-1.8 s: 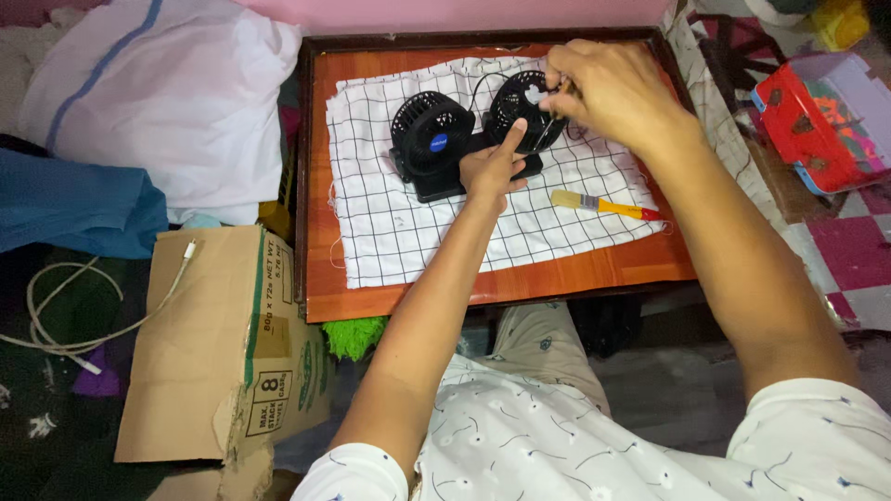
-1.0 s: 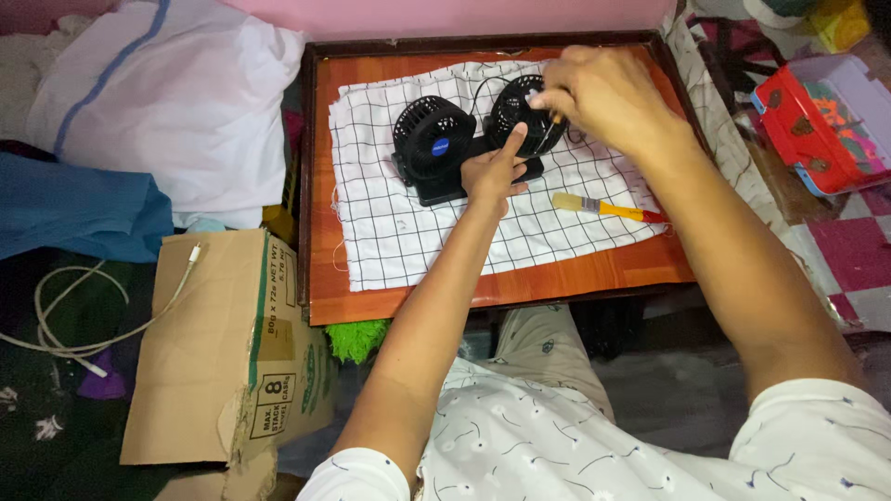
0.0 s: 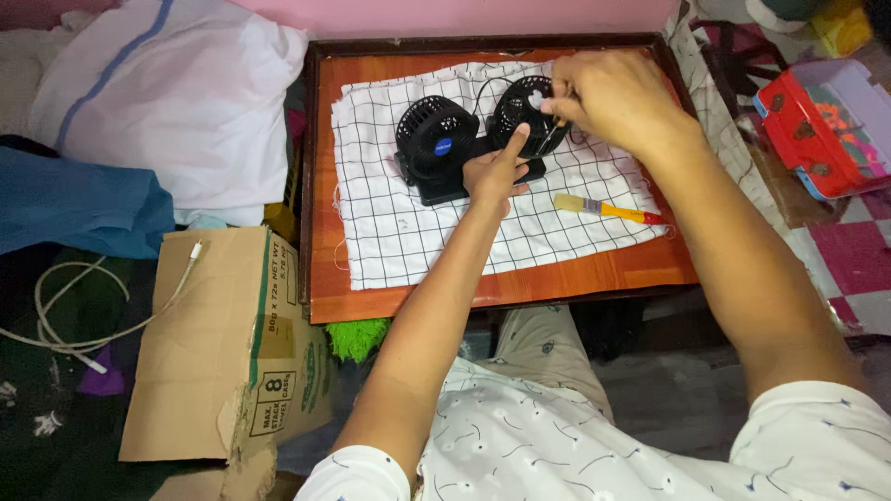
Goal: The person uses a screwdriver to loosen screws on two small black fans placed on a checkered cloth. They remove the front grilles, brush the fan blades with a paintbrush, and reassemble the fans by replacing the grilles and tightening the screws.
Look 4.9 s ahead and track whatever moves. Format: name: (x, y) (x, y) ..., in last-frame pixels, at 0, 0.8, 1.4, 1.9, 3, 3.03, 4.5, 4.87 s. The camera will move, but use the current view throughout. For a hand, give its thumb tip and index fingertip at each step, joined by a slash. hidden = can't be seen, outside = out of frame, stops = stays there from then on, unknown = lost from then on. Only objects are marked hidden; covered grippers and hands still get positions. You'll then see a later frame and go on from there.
orange and black screwdriver: (560, 114) (566, 114) (563, 124) (573, 131) (441, 253) (441, 252) (470, 250) (470, 250)
left hand: (528, 129)/(524, 157) (529, 130)/(525, 156) (530, 130)/(526, 160) (518, 131)/(511, 152) (396, 232)/(399, 231) (404, 231)/(406, 230) (515, 136)/(519, 142) (529, 136)/(526, 134)
right hand: (548, 113)/(572, 94) (548, 134)/(558, 87) (572, 136)/(567, 103) (580, 99)/(604, 107) (470, 245)/(476, 231) (469, 244)/(474, 231) (543, 144)/(547, 140) (544, 156)/(547, 156)

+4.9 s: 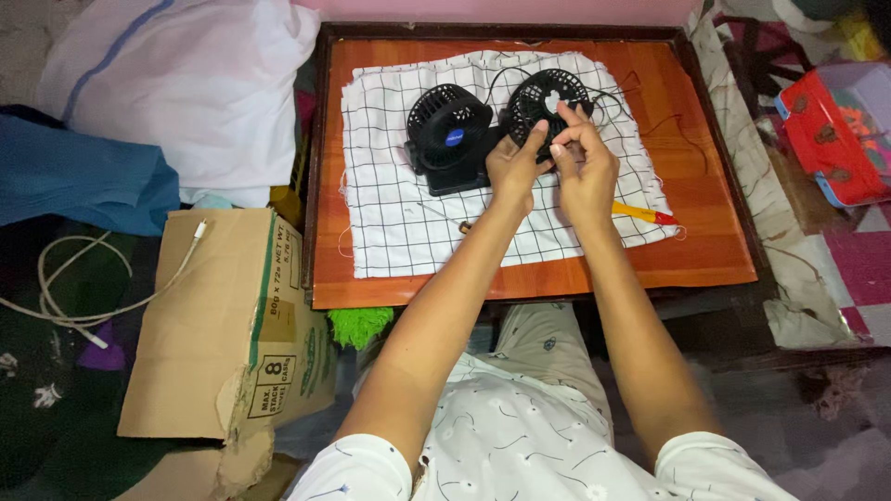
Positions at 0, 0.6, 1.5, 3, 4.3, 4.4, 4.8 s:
left hand: (544, 126)/(540, 124) (550, 138)/(540, 136) (534, 87)/(526, 78) (533, 133)/(504, 107) (516, 153)/(509, 152) (520, 143)/(508, 143) (534, 123)/(516, 135)
right hand: (558, 147)/(561, 147) (559, 149)/(561, 147) (571, 135)/(576, 131) (557, 150)/(561, 146) (554, 166)/(556, 166) (551, 156)/(556, 153) (549, 144)/(553, 143)

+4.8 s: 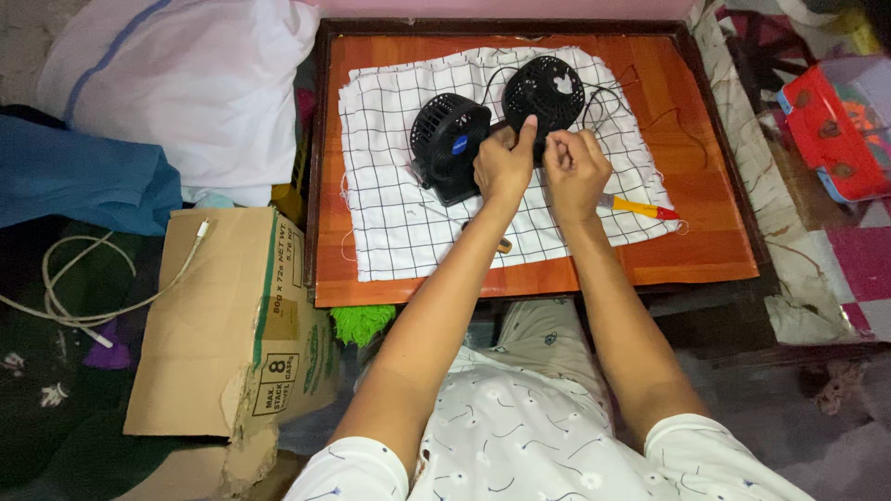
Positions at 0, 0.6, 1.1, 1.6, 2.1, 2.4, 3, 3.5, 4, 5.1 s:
orange and black screwdriver: (475, 232) (475, 232) (475, 232) (493, 240) (597, 176) (620, 128) (604, 120) (605, 119) (594, 118) (611, 88)
left hand: (535, 118)/(517, 129) (540, 126)/(527, 150) (541, 126)/(524, 150) (542, 131)/(527, 143) (539, 127)/(529, 129) (537, 125)/(521, 129) (531, 126)/(522, 125) (534, 126)/(522, 123) (533, 127)/(525, 123) (535, 134)/(526, 132)
right hand: (550, 139)/(553, 137) (549, 144)/(550, 145) (548, 146)/(551, 136) (489, 257)/(495, 233) (607, 190)/(620, 165) (630, 129)/(671, 94) (603, 124)/(638, 89) (603, 123)/(638, 92) (593, 117)/(619, 86) (591, 107)/(615, 84)

